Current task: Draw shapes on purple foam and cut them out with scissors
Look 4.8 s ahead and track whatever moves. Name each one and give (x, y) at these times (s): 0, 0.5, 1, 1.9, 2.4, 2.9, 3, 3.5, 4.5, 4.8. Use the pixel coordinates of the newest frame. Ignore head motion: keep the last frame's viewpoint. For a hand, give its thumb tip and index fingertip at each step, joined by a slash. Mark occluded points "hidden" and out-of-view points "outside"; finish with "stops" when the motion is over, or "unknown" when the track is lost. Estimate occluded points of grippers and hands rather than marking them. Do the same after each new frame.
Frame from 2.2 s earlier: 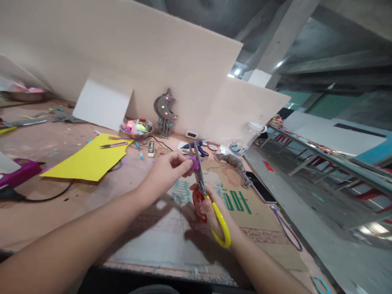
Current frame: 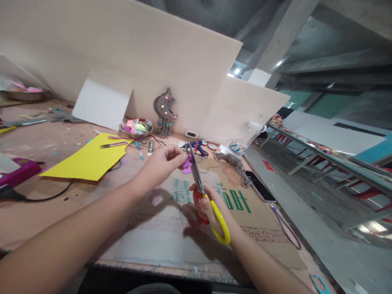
left hand: (189, 156)/(183, 162) (194, 158)/(188, 162) (195, 161)/(187, 165) (193, 157)/(186, 162) (192, 155)/(186, 162) (188, 147)/(186, 159) (186, 144)/(185, 159) (191, 153)/(184, 159) (187, 150)/(182, 157) (189, 150)/(183, 157)

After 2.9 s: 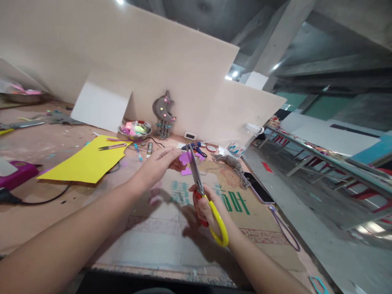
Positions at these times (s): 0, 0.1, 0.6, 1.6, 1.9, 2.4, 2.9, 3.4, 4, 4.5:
left hand: (186, 150)/(184, 161) (184, 147)/(184, 161) (189, 155)/(183, 161) (185, 152)/(180, 159) (187, 152)/(182, 159) (191, 156)/(183, 163) stops

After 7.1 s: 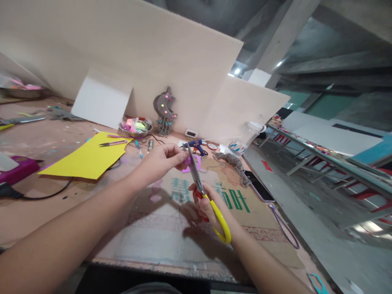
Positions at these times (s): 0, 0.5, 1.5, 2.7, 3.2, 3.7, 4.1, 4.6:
left hand: (193, 153)/(184, 162) (191, 154)/(185, 162) (187, 155)/(183, 162) (194, 161)/(188, 165) (194, 163)/(187, 166) stops

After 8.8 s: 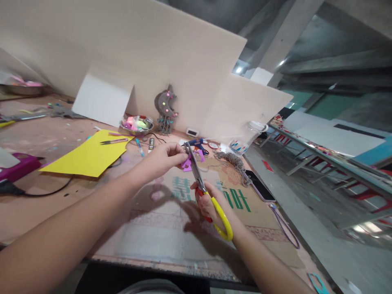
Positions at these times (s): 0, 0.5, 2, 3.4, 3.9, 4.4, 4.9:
scissors with yellow and red handles: (206, 194) (205, 193) (205, 194) (214, 176) (213, 179) (213, 180) (221, 176)
small purple foam flower: (186, 163) (186, 163) (190, 162) hidden (160, 167) (160, 167) hidden
larger purple foam piece: (187, 169) (187, 169) (187, 169) (187, 169) (187, 169) (192, 168) (194, 162)
thin purple foam offcut: hidden hidden (179, 184) (179, 184) (208, 221) (167, 157) (167, 157)
left hand: (191, 157)/(184, 161) (191, 156)/(184, 159) (192, 156)/(187, 161) (196, 194)/(199, 186) (212, 217)/(216, 219) (194, 175)/(193, 169) (194, 162)/(193, 165)
right hand: (202, 195)/(192, 190) (201, 195)/(192, 189) (203, 197)/(191, 190) (205, 177)/(206, 174) (205, 179)/(206, 175) (204, 178)/(207, 177) (211, 176)/(209, 169)

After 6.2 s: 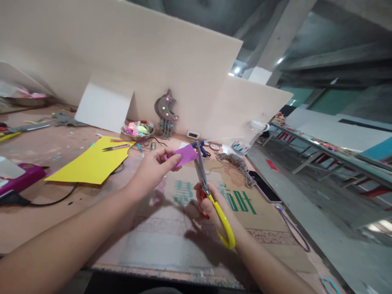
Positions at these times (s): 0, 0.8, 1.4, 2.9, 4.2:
larger purple foam piece: (186, 154) (186, 162) (186, 167) (183, 166) (179, 164)
left hand: (185, 156)/(178, 158) (187, 161)/(180, 170) (189, 166)/(182, 173) (188, 165)/(180, 173) (182, 161)/(175, 169)
right hand: (201, 199)/(195, 190) (199, 201)/(192, 193) (202, 202)/(193, 194) (200, 200)/(194, 196) (198, 203)/(194, 200)

